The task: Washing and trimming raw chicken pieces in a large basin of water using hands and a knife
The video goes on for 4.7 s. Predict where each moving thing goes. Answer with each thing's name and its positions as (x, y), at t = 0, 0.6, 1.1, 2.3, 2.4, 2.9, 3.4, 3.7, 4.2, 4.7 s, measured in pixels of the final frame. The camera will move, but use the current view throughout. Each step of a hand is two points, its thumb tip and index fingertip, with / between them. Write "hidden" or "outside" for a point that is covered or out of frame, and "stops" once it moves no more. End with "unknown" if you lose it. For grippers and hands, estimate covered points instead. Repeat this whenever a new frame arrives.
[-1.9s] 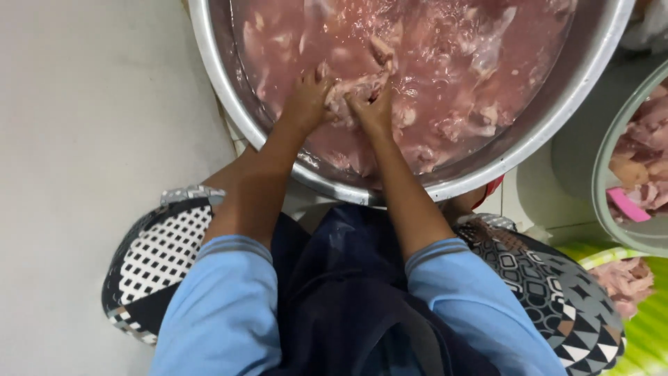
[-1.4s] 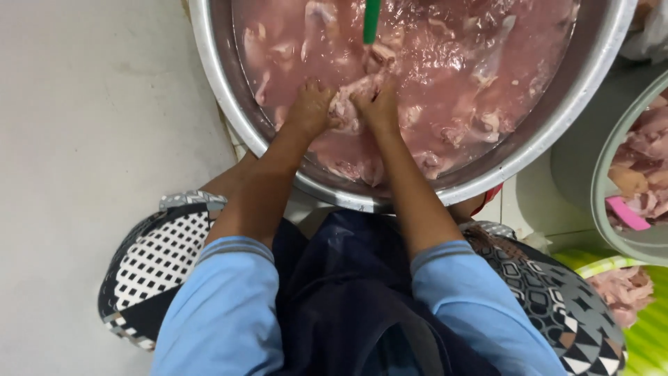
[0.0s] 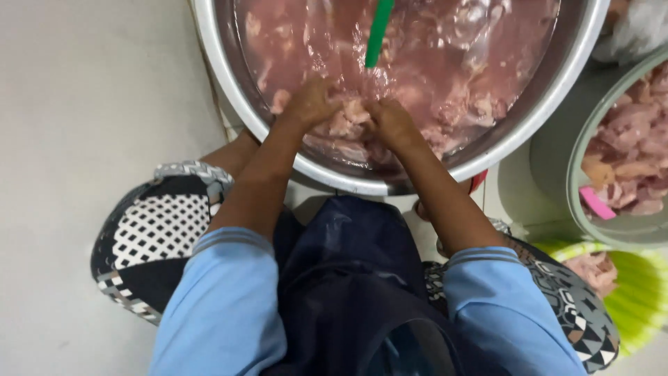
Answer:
knife with pink handle: (591, 197) (591, 197) (591, 197) (591, 197) (591, 197) (591, 197) (591, 197) (591, 197) (569, 177) (644, 189)
raw chicken piece with bone: (351, 118) (360, 129) (363, 143) (359, 150) (358, 148) (361, 135) (364, 120) (362, 124) (362, 113) (371, 122)
left hand: (346, 108)/(340, 101) (364, 147)/(347, 122) (366, 148)/(353, 144) (377, 140)/(359, 144) (372, 141)/(357, 144) (345, 143)/(343, 142) (357, 111)/(359, 121) (360, 125)/(360, 121) (354, 113)/(354, 117) (365, 126)/(360, 117)
right hand: (364, 125)/(364, 108) (369, 138)/(383, 128) (360, 127)/(375, 137) (371, 149)/(380, 140) (370, 149)/(380, 142) (373, 140)/(378, 136) (403, 115)/(406, 100) (590, 123)/(583, 138) (560, 181)/(584, 179) (638, 210)/(644, 202)

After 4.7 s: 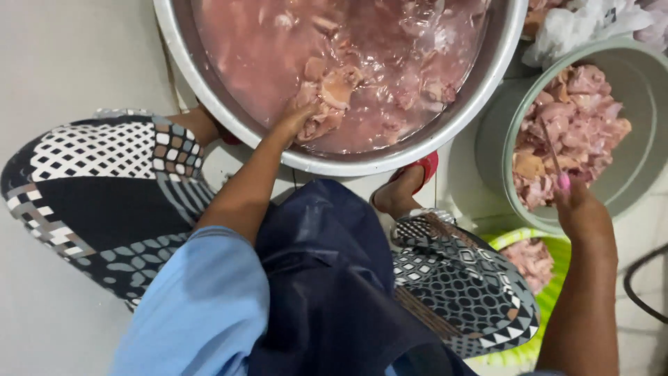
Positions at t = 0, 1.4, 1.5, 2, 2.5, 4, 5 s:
knife with pink handle: (556, 165) (355, 120) (357, 115) (360, 106) (363, 98) (437, 110) (351, 82)
raw chicken piece with bone: (326, 102) (321, 111) (319, 107) (320, 107) (325, 100) (330, 74) (327, 109)
left hand: (319, 105)/(316, 98) (331, 115)/(329, 113) (331, 111)/(322, 105) (325, 106)/(313, 95) (322, 102)/(314, 86) (340, 88)/(335, 69) (310, 94)/(293, 83)
right hand: (553, 185)/(560, 181) (364, 138)/(365, 128) (365, 125)/(369, 120) (359, 139)/(358, 122) (376, 111)/(376, 102) (449, 127)/(449, 120) (326, 118)/(356, 88)

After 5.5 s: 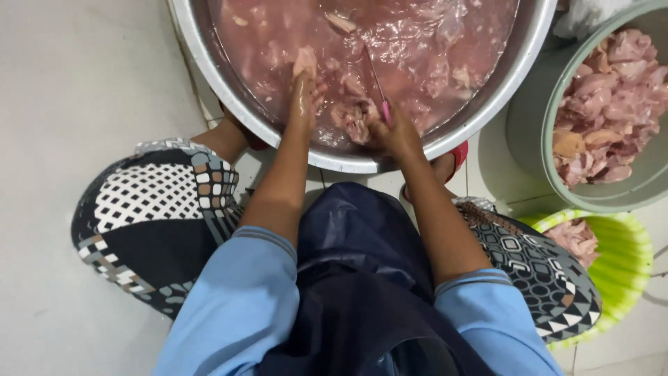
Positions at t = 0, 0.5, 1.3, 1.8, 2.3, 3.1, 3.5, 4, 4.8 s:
knife with pink handle: (380, 92) (407, 104) (429, 131) (433, 131) (407, 125) (408, 123) (386, 115) (397, 117) (386, 119)
raw chicken piece with bone: (353, 115) (370, 108) (382, 99) (383, 112) (382, 110) (370, 105) (364, 104) (368, 114) (349, 107)
left hand: (311, 69)/(308, 75) (377, 93)/(349, 96) (383, 120)/(380, 96) (378, 120)/(375, 93) (381, 115)/(370, 95) (373, 115)/(368, 96) (364, 107)/(354, 97) (367, 110)/(356, 102) (331, 88)/(340, 100)
right hand: (369, 126)/(385, 98) (407, 128)/(412, 111) (444, 152)/(443, 144) (445, 141)/(442, 132) (422, 172)/(417, 138) (420, 151)/(418, 137) (402, 147)/(399, 127) (397, 137)/(400, 124) (404, 146)/(404, 135)

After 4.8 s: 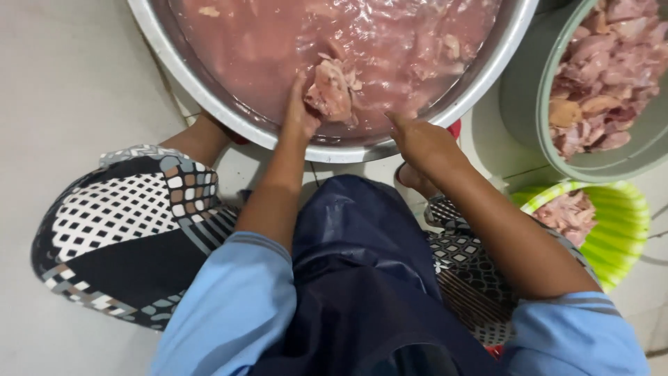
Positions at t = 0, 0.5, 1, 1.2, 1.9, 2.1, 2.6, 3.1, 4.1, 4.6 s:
knife with pink handle: (368, 102) (360, 105) (329, 85) (334, 88) (350, 101) (358, 99) (352, 104) (342, 92) (354, 105) (352, 95)
raw chicken piece with bone: (331, 90) (317, 80) (315, 74) (321, 82) (321, 80) (323, 82) (324, 85) (312, 85) (330, 76) (335, 70)
left hand: (309, 71)/(321, 83) (311, 79)/(293, 81) (318, 77)/(294, 81) (316, 75)/(280, 62) (323, 74)/(303, 72) (318, 82)/(305, 74) (317, 80)/(306, 81) (313, 88)/(308, 84) (321, 81)/(313, 65) (328, 77)/(309, 55)
right hand: (389, 131)/(389, 118) (374, 130)/(368, 114) (349, 119)/(343, 103) (372, 122)/(352, 92) (364, 113)/(361, 107) (373, 109)/(370, 104) (367, 117)/(364, 111) (362, 115)/(352, 98) (368, 127)/(363, 108) (370, 120)/(365, 99)

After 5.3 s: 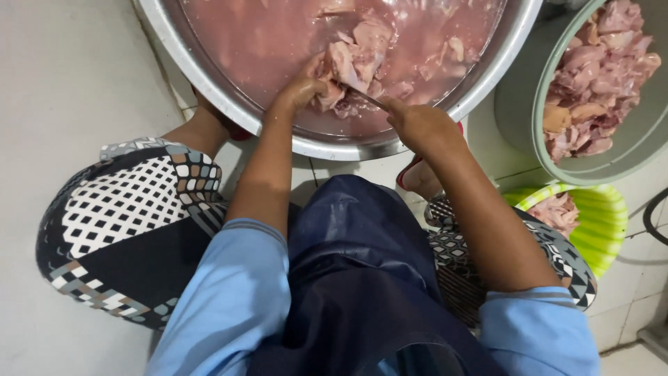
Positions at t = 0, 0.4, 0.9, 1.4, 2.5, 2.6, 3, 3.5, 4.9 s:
knife with pink handle: (372, 100) (372, 86) (400, 100) (441, 79) (360, 56) (356, 56) (352, 58) (349, 56) (540, 111)
raw chicken piece with bone: (351, 68) (343, 66) (353, 78) (353, 78) (335, 102) (339, 103) (336, 102) (342, 87) (352, 90)
left hand: (324, 93)/(328, 53) (332, 79)/(325, 53) (337, 84)/(336, 73) (336, 79)/(335, 76) (332, 97)/(328, 92) (338, 112)/(334, 93) (333, 112)/(332, 101) (333, 102)/(333, 96) (349, 97)/(323, 84)
right hand: (389, 118)/(384, 105) (390, 106)/(381, 94) (432, 129)/(417, 108) (475, 123)/(458, 97) (348, 82)/(364, 51) (342, 85)/(359, 54) (338, 93)/(355, 55) (342, 97)/(354, 48) (558, 100)/(569, 94)

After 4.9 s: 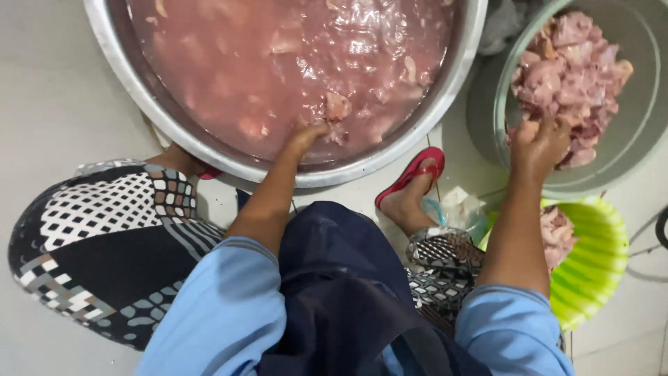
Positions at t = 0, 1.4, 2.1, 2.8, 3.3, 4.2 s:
knife with pink handle: (510, 134) (509, 150) stops
raw chicken piece with bone: (335, 121) (333, 139) (308, 85) (319, 108) (319, 91) (307, 85)
left hand: (331, 127)/(309, 116) (320, 126)/(316, 125) (303, 86)/(293, 74) (299, 90)/(277, 85) (270, 67)/(297, 75) (287, 64)/(305, 69)
right hand: (521, 122)/(530, 116) (341, 96)/(356, 89) (297, 114)/(323, 64) (344, 98)/(342, 96) (350, 87)/(346, 94) (324, 64)/(327, 69)

